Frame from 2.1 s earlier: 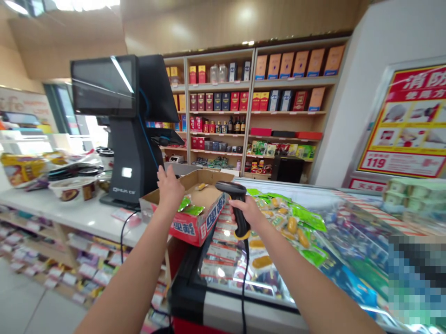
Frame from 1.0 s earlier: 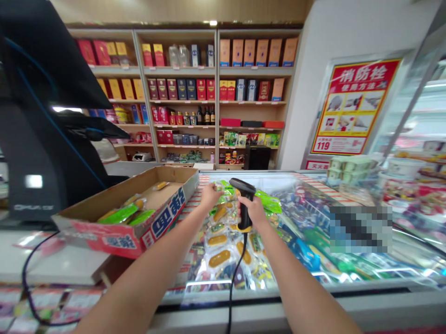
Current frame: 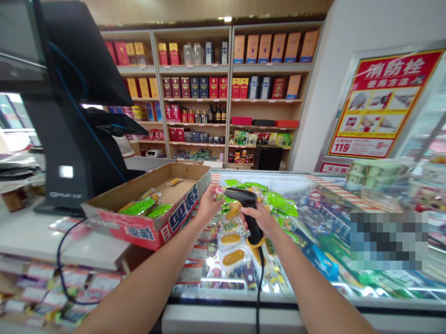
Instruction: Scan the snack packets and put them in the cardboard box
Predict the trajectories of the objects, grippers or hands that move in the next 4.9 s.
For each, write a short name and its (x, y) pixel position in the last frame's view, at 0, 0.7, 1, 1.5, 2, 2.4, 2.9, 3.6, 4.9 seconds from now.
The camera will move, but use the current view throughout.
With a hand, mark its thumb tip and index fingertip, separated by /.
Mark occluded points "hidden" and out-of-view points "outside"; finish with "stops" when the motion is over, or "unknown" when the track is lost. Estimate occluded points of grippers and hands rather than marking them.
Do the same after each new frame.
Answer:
black handheld barcode scanner: (249, 212) (243, 205) (209, 198) (250, 199) (258, 204) (253, 209) (251, 210) (251, 210) (256, 203)
clear packet with yellow snack: (219, 192) (206, 174) (131, 157) hidden hidden hidden hidden hidden hidden
clear packet with yellow snack: (233, 212) (233, 212) (233, 212) (233, 212) (232, 212) (222, 197) (222, 197) (223, 190) hidden
left hand: (226, 201)/(221, 189) (208, 185)/(208, 171) (151, 173)/(149, 153) (218, 191)/(220, 187) (231, 217)/(226, 214) (225, 194)/(224, 196) (223, 196)/(224, 196) (228, 191)/(226, 192) unknown
right hand: (240, 209)/(241, 211) (233, 203)/(233, 202) (199, 196)/(202, 199) (240, 195)/(242, 198) (250, 200)/(253, 206) (245, 206)/(244, 205) (243, 208)/(244, 210) (242, 206)/(241, 206) (249, 200)/(250, 202)

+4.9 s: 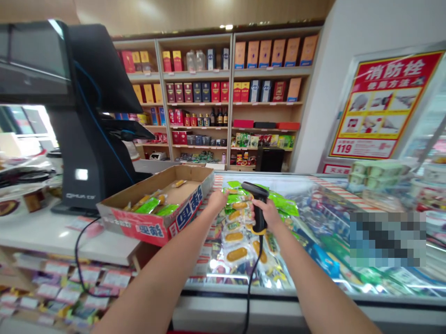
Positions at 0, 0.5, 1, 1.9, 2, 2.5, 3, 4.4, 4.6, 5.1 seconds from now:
black handheld barcode scanner: (258, 203) (257, 205) (255, 206) (254, 208) (252, 206) (201, 197) (237, 199) (254, 210) (253, 211) (252, 215)
green snack packet: (231, 198) (229, 196) (220, 193) (222, 192) (220, 185) (154, 178) (149, 204) stops
clear packet with yellow snack: hidden hidden hidden hidden hidden hidden hidden (232, 205) (233, 205) (222, 194)
right hand: (251, 200)/(252, 202) (250, 201)/(249, 202) (248, 204)/(247, 205) (246, 205)/(247, 208) (244, 203)/(244, 204) (189, 196)/(194, 199) (229, 197)/(230, 198) (246, 207)/(248, 208) (246, 208)/(246, 209) (243, 212)/(245, 213)

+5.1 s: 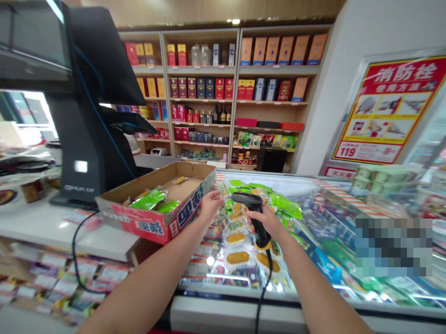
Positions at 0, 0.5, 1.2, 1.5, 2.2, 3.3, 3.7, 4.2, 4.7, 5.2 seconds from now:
black handheld barcode scanner: (254, 215) (255, 216) (226, 195) (217, 197) (257, 206) (253, 213) stops
clear packet with yellow snack: (224, 192) (223, 189) (181, 163) hidden hidden hidden hidden hidden hidden hidden
clear packet with yellow snack: (236, 225) (236, 225) (236, 225) (236, 225) (236, 225) (225, 221) (223, 212) (223, 196) stops
left hand: (226, 200)/(222, 193) (226, 199)/(222, 193) (186, 168)/(180, 163) (164, 167)/(151, 156) (240, 209)/(231, 214) (234, 209)/(230, 206) (226, 221)/(226, 210) (230, 201)/(226, 194) (231, 202)/(228, 193) (230, 200)/(231, 191)
right hand: (246, 212)/(247, 213) (245, 214)/(250, 220) (217, 195)/(221, 199) (208, 196)/(212, 198) (250, 202)/(250, 203) (246, 208)/(245, 209) (246, 208)/(245, 209) (246, 209)/(245, 209) (244, 212)/(245, 213) (244, 209)/(244, 209)

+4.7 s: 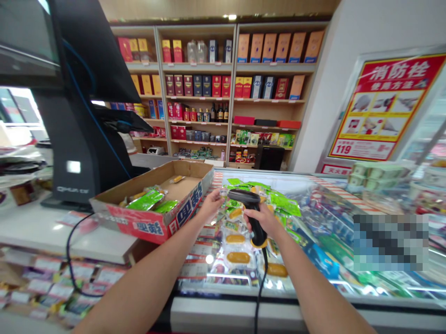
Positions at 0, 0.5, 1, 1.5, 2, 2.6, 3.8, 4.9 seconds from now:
black handheld barcode scanner: (252, 213) (252, 211) (218, 195) (256, 199) (254, 203) (254, 205) (246, 213) (245, 194)
clear packet with yellow snack: (224, 193) (225, 194) (140, 153) hidden hidden hidden hidden hidden
green snack packet: hidden hidden hidden (232, 190) (229, 193) (220, 184) (215, 184) (165, 186)
left hand: (230, 200)/(227, 192) (229, 199)/(230, 190) (158, 167)/(156, 149) (228, 191)/(227, 187) (233, 203)/(226, 203) (220, 190)/(216, 190) (225, 183)/(220, 189) (218, 182)/(218, 176)
right hand: (243, 210)/(244, 211) (243, 207)/(243, 208) (209, 196)/(213, 198) (249, 195)/(249, 197) (246, 200)/(248, 204) (246, 202)/(245, 202) (240, 213)/(238, 214) (236, 191)/(238, 196)

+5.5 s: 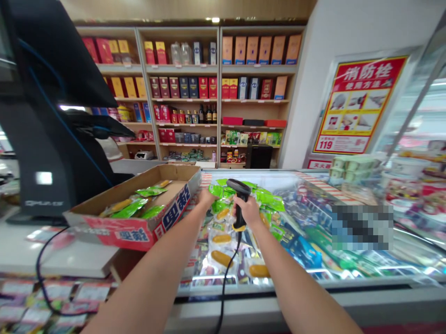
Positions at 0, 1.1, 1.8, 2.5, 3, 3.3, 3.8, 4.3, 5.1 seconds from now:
black handheld barcode scanner: (240, 200) (235, 206) (228, 198) (197, 199) (244, 201) (242, 203) (240, 206) (238, 209) (229, 204)
green snack packet: hidden (206, 194) (195, 169) (133, 201) stops
clear packet with yellow snack: hidden hidden hidden hidden hidden (216, 220) (208, 194) (208, 195) (199, 178)
right hand: (233, 197)/(236, 203) (227, 205)/(229, 207) (218, 198)/(220, 200) (185, 198)/(191, 203) (236, 197)/(239, 204) (233, 202)/(236, 205) (233, 202)/(231, 202) (230, 205)/(230, 205) (220, 202)/(220, 201)

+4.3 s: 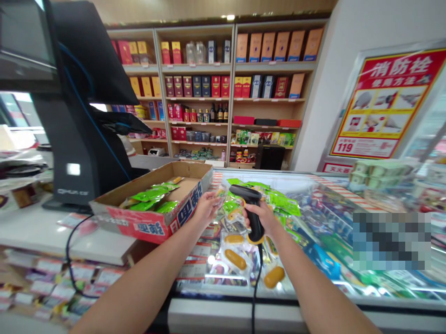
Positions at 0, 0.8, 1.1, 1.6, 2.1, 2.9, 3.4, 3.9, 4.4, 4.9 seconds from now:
black handheld barcode scanner: (252, 210) (244, 204) (211, 194) (241, 196) (256, 202) (254, 204) (248, 213) (247, 215) (247, 208) (199, 192)
clear packet with yellow snack: (220, 194) (213, 176) (156, 166) hidden hidden hidden hidden hidden hidden hidden
clear packet with yellow snack: hidden hidden hidden hidden (233, 212) (222, 203) (218, 197) (215, 192) (216, 184) (131, 192)
clear packet with oval golden snack: (274, 276) (274, 276) (274, 276) (274, 276) (274, 276) (274, 276) (278, 284) (280, 288) stops
left hand: (223, 198)/(214, 195) (215, 183)/(206, 181) (158, 171)/(153, 162) (216, 187)/(219, 180) (233, 223)/(235, 212) (221, 204)/(219, 206) unknown
right hand: (244, 205)/(243, 206) (234, 201)/(234, 200) (201, 193)/(204, 197) (233, 194)/(234, 197) (248, 198)/(250, 203) (247, 200)/(248, 204) (240, 209)/(241, 209) (238, 213)/(240, 213) (240, 205)/(240, 205) (186, 192)/(192, 196)

